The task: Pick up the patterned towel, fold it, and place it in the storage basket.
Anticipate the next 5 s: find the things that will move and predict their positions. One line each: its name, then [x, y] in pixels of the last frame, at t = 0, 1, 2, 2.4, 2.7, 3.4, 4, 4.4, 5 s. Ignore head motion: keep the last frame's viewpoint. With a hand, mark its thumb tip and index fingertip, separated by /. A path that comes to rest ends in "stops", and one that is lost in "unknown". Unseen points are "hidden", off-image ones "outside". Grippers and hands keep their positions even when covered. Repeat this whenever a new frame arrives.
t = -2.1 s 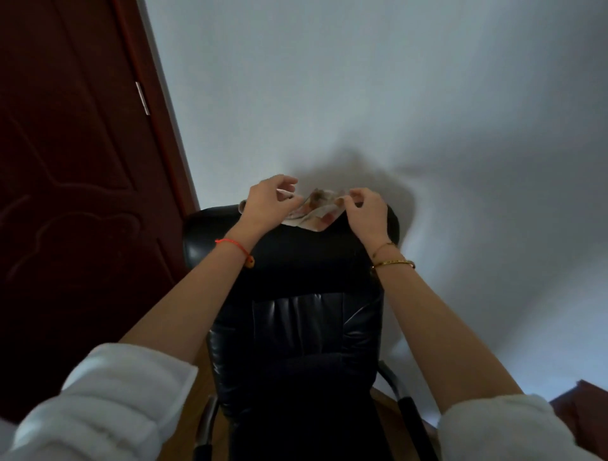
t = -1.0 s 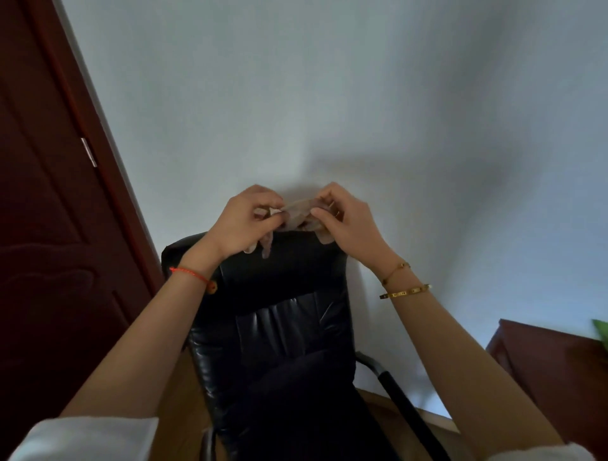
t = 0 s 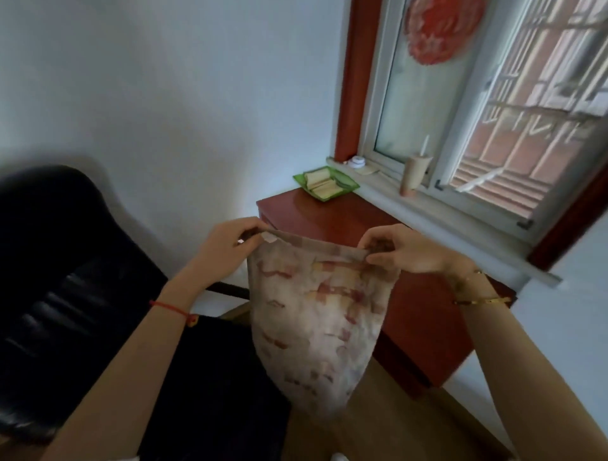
patterned plaid towel: [316, 318] [456, 227] [421, 260] [413, 277] [411, 283] [406, 292] [416, 251] [438, 220] [433, 263]
left hand: [263, 237]/[274, 239] [419, 160]/[422, 154] [398, 221]/[399, 220] [374, 287]/[381, 281] [365, 296]/[371, 295] [368, 294]/[363, 290] [387, 239]/[386, 236] [405, 204]/[407, 200] [407, 224]/[409, 220]
right hand: [364, 259]/[358, 255] [531, 178]/[525, 179] [464, 243]/[461, 242] [438, 308]/[433, 307] [430, 310]/[428, 312] [383, 255]/[383, 251] [441, 222]/[441, 214] [485, 214]/[488, 204] [487, 251]/[485, 238]

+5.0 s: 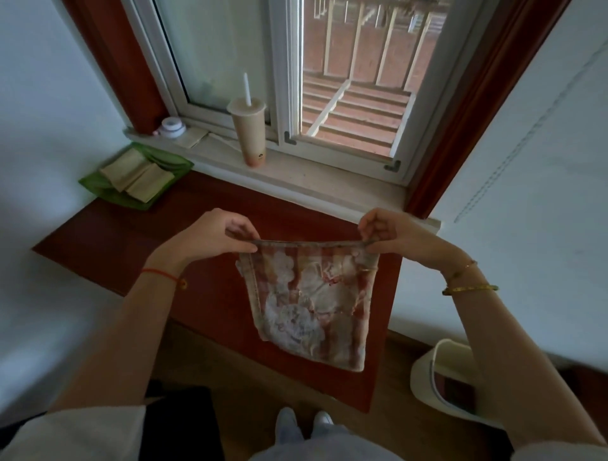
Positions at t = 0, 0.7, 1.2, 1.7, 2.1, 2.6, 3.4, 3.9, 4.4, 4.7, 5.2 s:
patterned plaid towel: [311, 299] [310, 302] [307, 307] [305, 310] [306, 291] [306, 269] [312, 324] [312, 331] [314, 334] [370, 323] [532, 382]
left hand: [257, 252]/[258, 243] [271, 323]/[275, 319] [267, 311]/[257, 309] [269, 318]/[264, 315] [273, 288]/[272, 284] [281, 260]/[284, 251] [296, 322]/[300, 314] [290, 313]/[290, 300] [296, 324]/[294, 312] [355, 307]/[354, 301] [510, 367]/[506, 348]
right hand: [368, 252]/[361, 234] [361, 313]/[348, 304] [323, 278]/[317, 281] [276, 287]/[274, 279] [291, 260]/[288, 255] [330, 257]/[329, 243] [338, 315]/[335, 309] [337, 308]/[335, 299] [339, 324]/[342, 313] [398, 317]/[393, 315] [561, 380]/[550, 376]

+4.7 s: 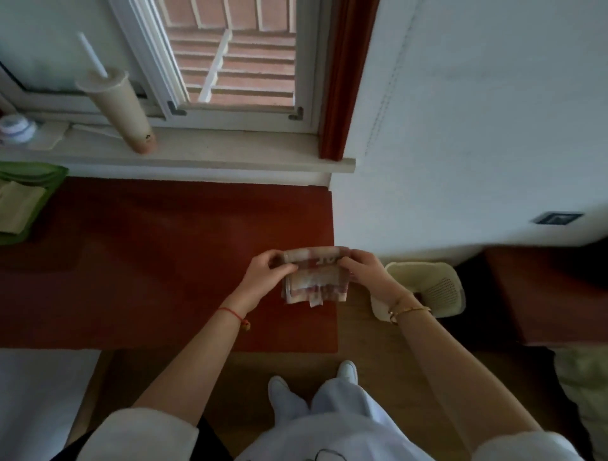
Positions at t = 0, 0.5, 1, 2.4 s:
patterned plaid towel: [315, 275] [456, 273] [484, 272] [408, 303]
left hand: [297, 265]/[295, 260] [438, 267]/[432, 253] [466, 265]/[463, 262] [399, 283]/[398, 285]
right hand: [339, 260]/[335, 260] [475, 263]/[468, 263] [498, 268]/[488, 265] [419, 289]/[418, 289]

